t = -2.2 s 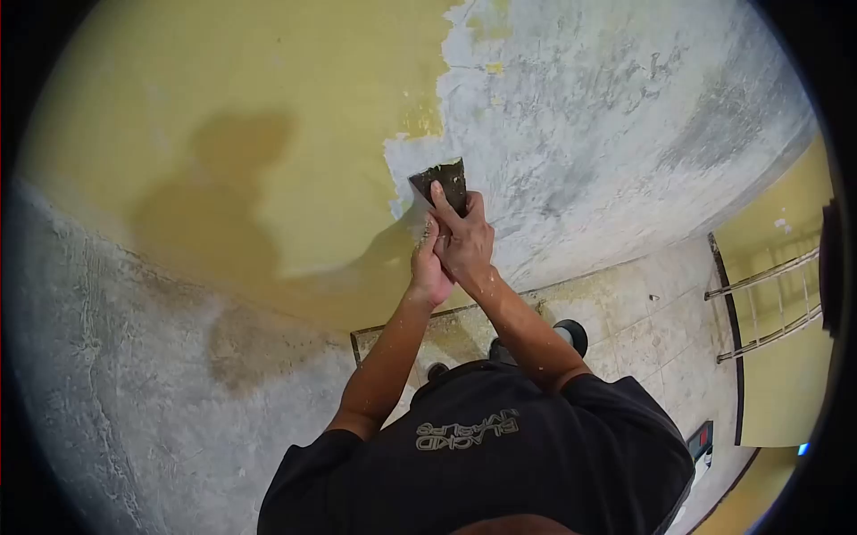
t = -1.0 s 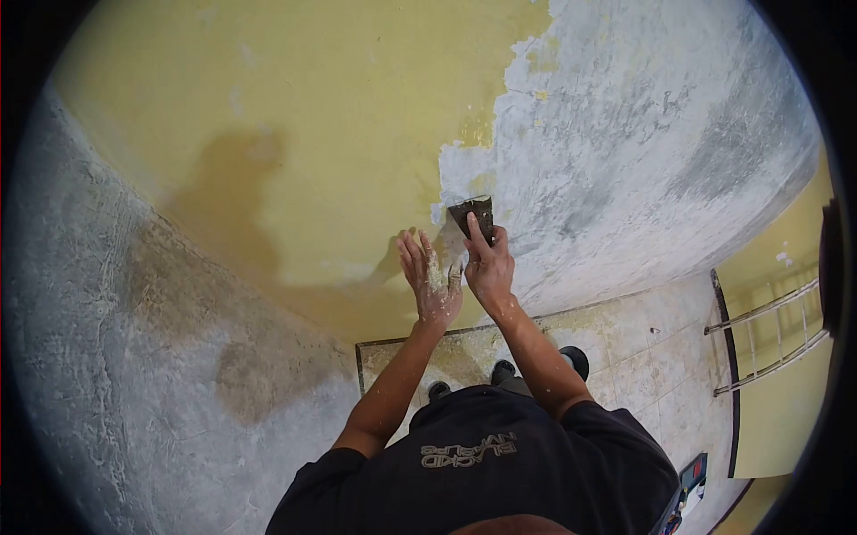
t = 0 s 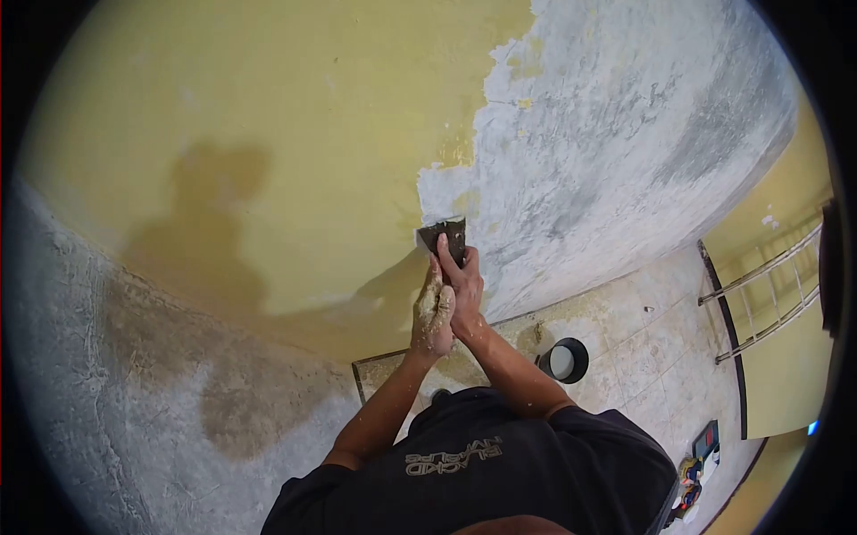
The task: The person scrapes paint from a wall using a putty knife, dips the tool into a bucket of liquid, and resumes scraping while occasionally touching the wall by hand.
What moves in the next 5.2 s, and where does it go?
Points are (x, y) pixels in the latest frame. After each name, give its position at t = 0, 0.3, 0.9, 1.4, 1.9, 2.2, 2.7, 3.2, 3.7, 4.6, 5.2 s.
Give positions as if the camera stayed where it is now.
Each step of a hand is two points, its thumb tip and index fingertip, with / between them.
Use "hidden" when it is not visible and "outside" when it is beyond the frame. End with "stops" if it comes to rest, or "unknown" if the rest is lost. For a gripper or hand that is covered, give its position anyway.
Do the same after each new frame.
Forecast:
metal putty knife with wooden handle: (447, 246) (447, 246) (440, 228) (479, 135) (563, 323) (572, 353) (578, 376) (559, 368) (584, 370) (632, 358) (598, 335)
left hand: (451, 290)/(436, 261) (448, 284)/(432, 255) (442, 278)/(430, 253) (485, 213)/(457, 157) (418, 452)/(413, 448) (434, 524)/(430, 528) (555, 427)/(548, 426) (543, 434)/(535, 433) (560, 368)/(557, 364) (577, 339)/(578, 346) (495, 344)/(490, 337)
right hand: (435, 274)/(444, 238) (431, 268)/(439, 237) (426, 261)/(433, 227) (477, 169)/(489, 116) (602, 411)/(604, 411) (621, 469)/(620, 473) (577, 381)/(577, 382) (560, 373)/(561, 371) (584, 374)/(584, 372) (633, 364)/(630, 361) (595, 335)/(595, 341)

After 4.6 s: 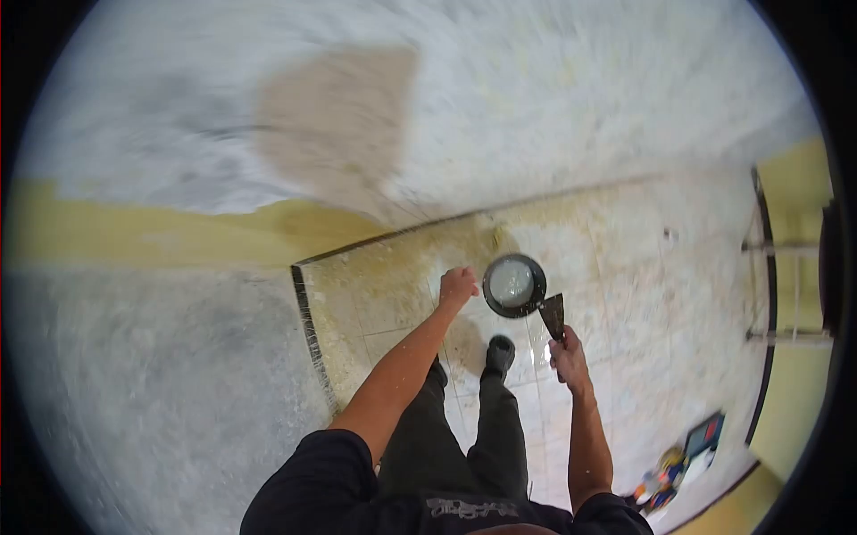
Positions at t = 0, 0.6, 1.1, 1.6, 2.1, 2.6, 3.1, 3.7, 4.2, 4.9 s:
metal putty knife with wooden handle: (556, 328) (349, 296) (282, 286) (327, 308) (443, 372) (450, 482) (363, 484) (371, 494) (421, 324) (344, 231)
left hand: (471, 268)/(474, 280) (253, 275)/(256, 265) (220, 277)/(217, 254) (207, 187)/(173, 176) (331, 276)/(316, 255) (276, 469)/(281, 467) (263, 482)/(271, 476) (253, 487)/(264, 481) (271, 413)/(288, 410) (333, 228)/(346, 229)
right hand: (551, 341)/(551, 332) (341, 294)/(350, 304) (273, 281)/(284, 293) (318, 302)/(326, 312) (436, 370)/(441, 375) (428, 497)/(434, 489) (349, 509)/(357, 504) (355, 510)/(362, 510) (411, 328)/(423, 333) (341, 229)/(343, 228)

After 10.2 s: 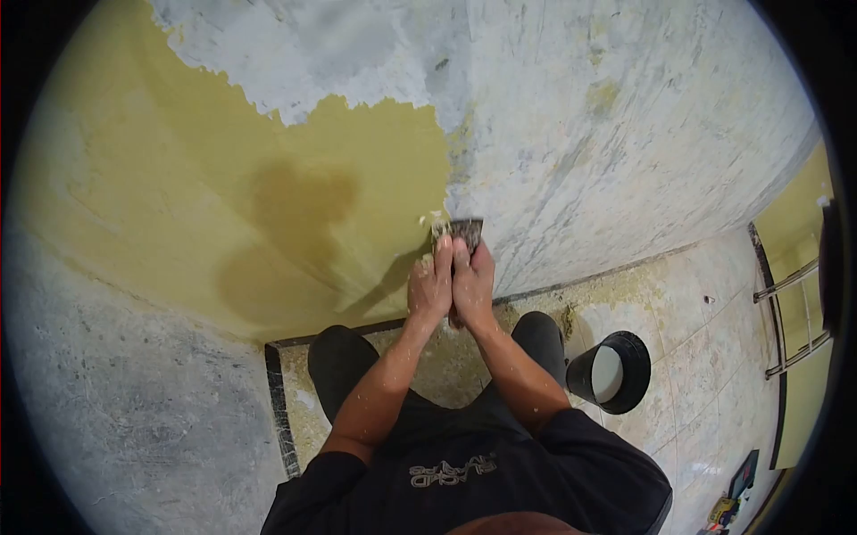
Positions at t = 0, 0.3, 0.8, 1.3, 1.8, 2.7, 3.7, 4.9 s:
metal putty knife with wooden handle: (459, 241) (461, 227) (467, 234) (469, 229) (472, 261) (474, 255) (462, 237) (464, 250)
left hand: (449, 239)/(448, 255) (449, 230)/(452, 245) (452, 227)/(455, 249) (458, 244)/(459, 258) (461, 259)/(463, 280) (458, 250)/(462, 259) (451, 232)/(450, 240) (448, 240)/(445, 261)
right hand: (458, 240)/(453, 238) (458, 230)/(452, 228) (465, 233)/(458, 236) (469, 245)/(464, 243) (471, 263)/(466, 262) (472, 252)/(467, 249) (462, 234)/(456, 232) (458, 264)/(460, 263)

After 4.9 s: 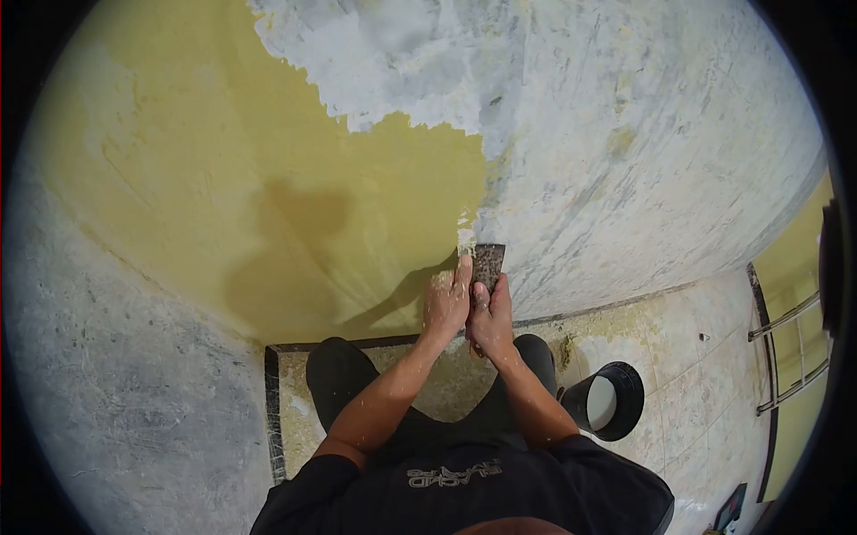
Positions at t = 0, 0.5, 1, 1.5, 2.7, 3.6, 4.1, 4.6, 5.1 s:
metal putty knife with wooden handle: (483, 270) (483, 258) (485, 267) (491, 240) (494, 250) (498, 240) (500, 241) (501, 229) (504, 209)
left hand: (471, 258)/(464, 279) (467, 247)/(467, 264) (474, 249)/(467, 261) (476, 228)/(474, 248) (479, 234)/(476, 260) (484, 226)/(482, 249) (486, 222)/(482, 240) (488, 212)/(484, 227) (488, 196)/(483, 213)
right hand: (477, 282)/(478, 282) (475, 272)/(480, 267) (478, 279)/(479, 275) (482, 261)/(483, 260) (486, 268)/(485, 266) (490, 257)/(491, 254) (493, 252)/(495, 252) (495, 245)/(496, 243) (495, 225)/(498, 226)

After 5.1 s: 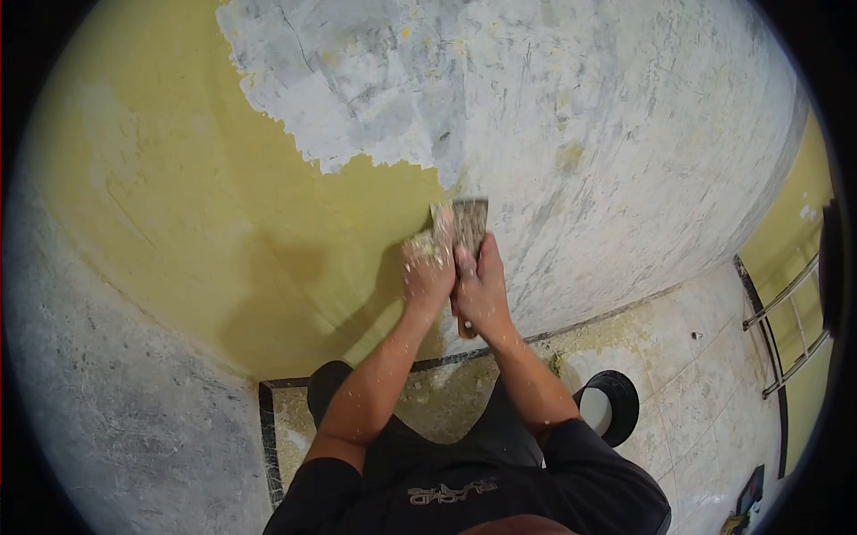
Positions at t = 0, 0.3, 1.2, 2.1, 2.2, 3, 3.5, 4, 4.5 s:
metal putty knife with wooden handle: (466, 233) (463, 241) (456, 267) (451, 249) (452, 237) (463, 297) (465, 288) stops
left hand: (449, 222)/(448, 239) (444, 230)/(441, 242) (441, 252)/(441, 272) (436, 238)/(435, 258) (438, 231)/(437, 251) (451, 287)/(449, 303) (452, 275)/(452, 296) (454, 272)/(456, 293) (455, 271)/(455, 288)
right hand: (458, 248)/(462, 248) (455, 258)/(458, 257) (450, 280)/(456, 277) (443, 271)/(446, 266) (445, 264)/(449, 257) (459, 306)/(459, 297) (462, 297)/(465, 290) stops

